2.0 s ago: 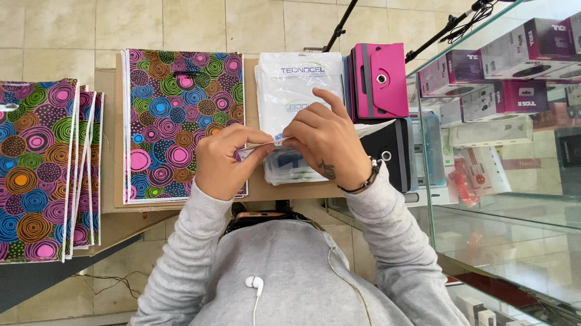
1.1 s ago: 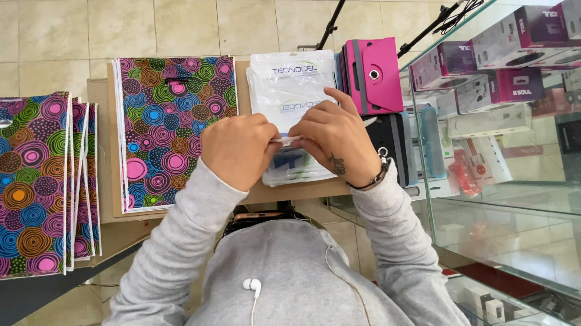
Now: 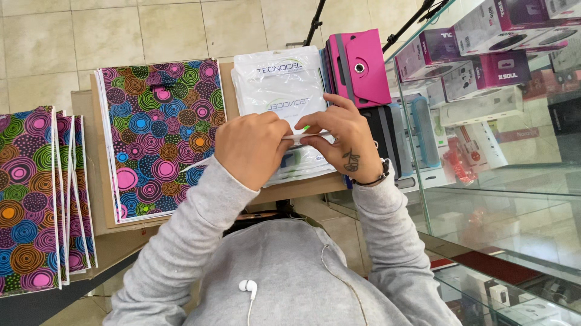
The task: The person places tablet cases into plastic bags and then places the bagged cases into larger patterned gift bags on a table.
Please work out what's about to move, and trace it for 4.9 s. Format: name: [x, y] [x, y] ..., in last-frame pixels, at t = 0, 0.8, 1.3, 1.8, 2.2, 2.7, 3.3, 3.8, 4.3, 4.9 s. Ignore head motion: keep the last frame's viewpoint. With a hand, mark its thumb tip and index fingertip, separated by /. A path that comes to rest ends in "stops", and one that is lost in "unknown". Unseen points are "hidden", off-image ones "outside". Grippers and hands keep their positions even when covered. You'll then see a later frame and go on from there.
Tecnocel plastic bag with blue tablet case: [290, 142] [295, 144] [304, 139] [274, 144] [270, 146] [262, 149] [254, 154] [274, 166] [297, 126] [361, 81]
colorful circle-patterned gift bag: [163, 139] [163, 139] [163, 139] [163, 139] [163, 139] [163, 139] [163, 139] [163, 139] [163, 139] [176, 135]
left hand: [288, 141]/[282, 139] [305, 139]/[299, 139] [308, 138]/[298, 139] [261, 148]/[258, 146] [264, 150]/[257, 145] [243, 152]/[239, 149] [227, 157]/[220, 157] [231, 183]/[226, 135] [244, 133]/[266, 120] [231, 163]/[226, 158]
right hand: [300, 138]/[297, 125] [312, 141]/[319, 108] [316, 138]/[329, 108] [314, 144]/[330, 101] [280, 136]/[266, 121] [278, 137]/[263, 125] [264, 146]/[270, 142] [301, 154]/[299, 124] [316, 141]/[304, 140] [365, 135]/[369, 120]

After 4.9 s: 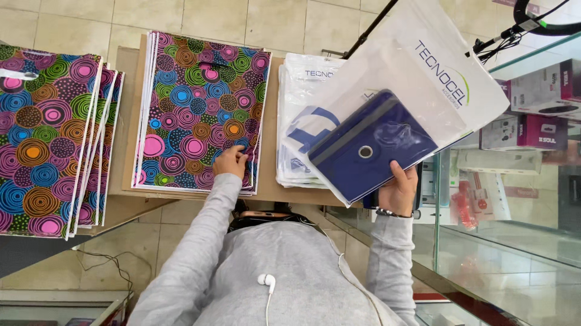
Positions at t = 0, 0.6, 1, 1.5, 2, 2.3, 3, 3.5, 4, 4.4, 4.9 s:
Tecnocel plastic bag with blue tablet case: [404, 109] [462, 124] [467, 135] [473, 146] [459, 137] [428, 133] [389, 144] [390, 136] [387, 139] [377, 133] [380, 112]
colorful circle-patterned gift bag: [203, 113] [268, 120] [269, 127] [250, 112] [248, 109] [245, 109] [251, 113] [260, 118] [279, 132] [273, 142] [273, 134]
left hand: [249, 154]/[245, 147] [239, 159]/[246, 157] [304, 185]/[301, 169] [281, 210]/[282, 190] [297, 167]/[296, 157] [288, 163]/[291, 155] [295, 177]/[305, 152] [299, 192]/[320, 152] [354, 209]/[347, 155] [329, 118]/[334, 67] [323, 107]/[316, 88]
right hand: [394, 161]/[401, 148] [433, 169]/[450, 165] [430, 180]/[445, 176] [433, 191]/[452, 190] [424, 186]/[440, 181] [417, 176]/[435, 166] [390, 173]/[401, 163] [365, 172]/[386, 162] [342, 174]/[357, 162] [345, 181]/[358, 163] [337, 185]/[351, 161]

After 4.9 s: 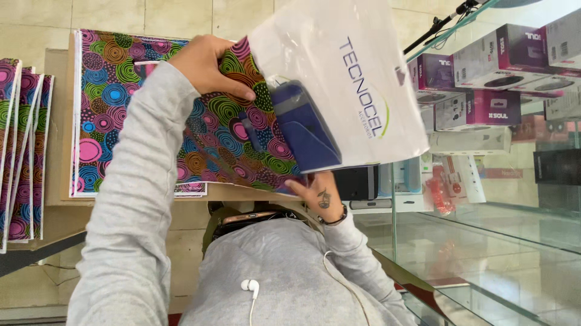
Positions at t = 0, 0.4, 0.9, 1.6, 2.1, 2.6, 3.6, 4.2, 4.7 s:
Tecnocel plastic bag with blue tablet case: [322, 100] [238, 70] hidden hidden hidden hidden hidden hidden hidden
colorful circle-patterned gift bag: [222, 131] [251, 105] [175, 156] outside [21, 149] [11, 155] stops
black tablet case: [356, 183] [356, 183] [356, 183] [356, 183] [356, 183] [356, 183] [356, 183] [553, 162] outside
Tecnocel plastic bag with green sticker: [272, 69] [272, 69] [272, 69] [272, 69] [272, 69] [272, 69] [272, 69] [272, 69] [325, 106]
left hand: [253, 98]/[246, 78] [177, 82]/[124, 72] [32, 230]/[10, 231] outside outside outside [320, 193]/[322, 171] [354, 176]/[340, 161] [309, 169]/[310, 150]
right hand: [284, 181]/[299, 154] [354, 112]/[389, 78] [241, 77]/[257, 33] outside [81, 103]/[78, 101] [81, 98]/[91, 94] [355, 210]/[355, 209] [379, 208]/[374, 207] [392, 193]/[384, 183]

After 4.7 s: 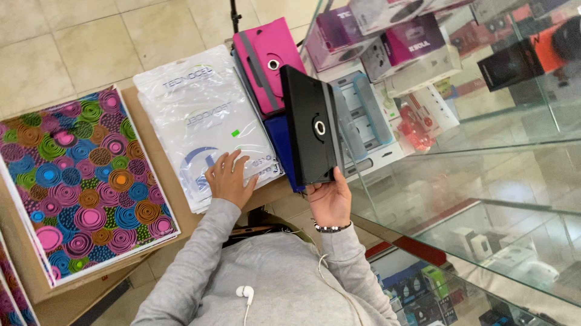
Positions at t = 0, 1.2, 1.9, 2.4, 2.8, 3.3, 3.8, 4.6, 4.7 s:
black tablet case: [313, 127] [276, 117] [275, 125] [259, 132] [262, 139] [256, 160] [291, 180] [273, 174] [272, 173]
Tecnocel plastic bag with green sticker: [209, 129] [167, 161] [160, 160] [153, 161] [151, 161] [149, 161] [158, 157] [161, 137] [168, 140]
left hand: [256, 176]/[249, 158] [139, 183]/[144, 175] [235, 170]/[215, 152] [230, 179]/[217, 166] [224, 177]/[217, 170] [215, 183]/[210, 179] [212, 195]/[202, 186] [196, 201]/[206, 185] [194, 202]/[202, 184]
right hand: [337, 171]/[325, 164] [297, 157]/[293, 155] [297, 162]/[297, 160] [286, 164]/[288, 152] [288, 168]/[292, 157] [291, 177]/[291, 162] [337, 165]/[328, 151] [315, 150]/[313, 146] [313, 147]/[313, 145]

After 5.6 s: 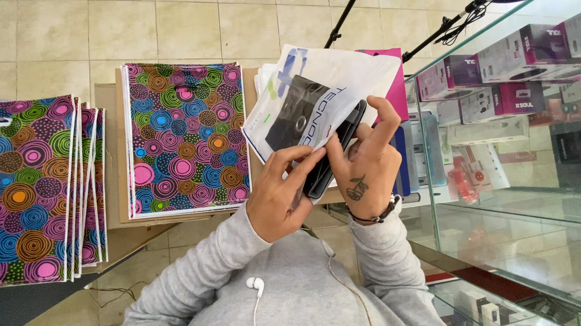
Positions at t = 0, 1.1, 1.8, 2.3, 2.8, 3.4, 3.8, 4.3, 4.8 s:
black tablet case: [310, 127] [224, 159] [288, 163] [271, 173] [272, 176] [274, 179] stops
Tecnocel plastic bag with green sticker: [313, 104] [218, 136] [288, 152] [273, 164] [271, 168] [278, 173] stops
left hand: [301, 190]/[324, 150] [206, 170]/[198, 131] [241, 154]/[237, 148] [261, 165]/[258, 160] [264, 172]/[260, 172] [262, 183]/[256, 172] [270, 176]/[267, 170] [262, 174]/[260, 172] [254, 180]/[251, 174]
right hand: [335, 134]/[371, 103] [256, 174]/[260, 173] [342, 138]/[355, 123] [271, 160]/[271, 159] [264, 167]/[270, 167] [287, 166]/[292, 163] [281, 169]/[288, 171] [291, 167]/[297, 167] [288, 171]/[295, 172]

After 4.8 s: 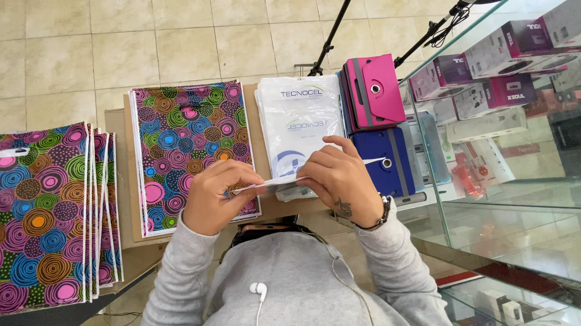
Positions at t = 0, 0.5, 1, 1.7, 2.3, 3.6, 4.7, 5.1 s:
black tablet case: [284, 187] [286, 187] [289, 187] hidden hidden [302, 181] [289, 175] [347, 135]
Tecnocel plastic bag with green sticker: [286, 181] [288, 181] [288, 182] [308, 182] [315, 180] [295, 177] [281, 167] [373, 93]
left hand: [266, 186]/[263, 181] [266, 186]/[259, 187] [264, 183]/[255, 184] [306, 182]/[301, 179] [315, 183]/[314, 174] [286, 188]/[285, 175] [220, 188]/[206, 150] [241, 182]/[231, 173]
right hand: [297, 176]/[304, 177] [304, 177]/[310, 174] [310, 175]/[315, 173] [318, 178]/[322, 180] [325, 173]/[328, 172] [333, 192]/[339, 145] [307, 177]/[308, 161] [372, 152]/[379, 141]

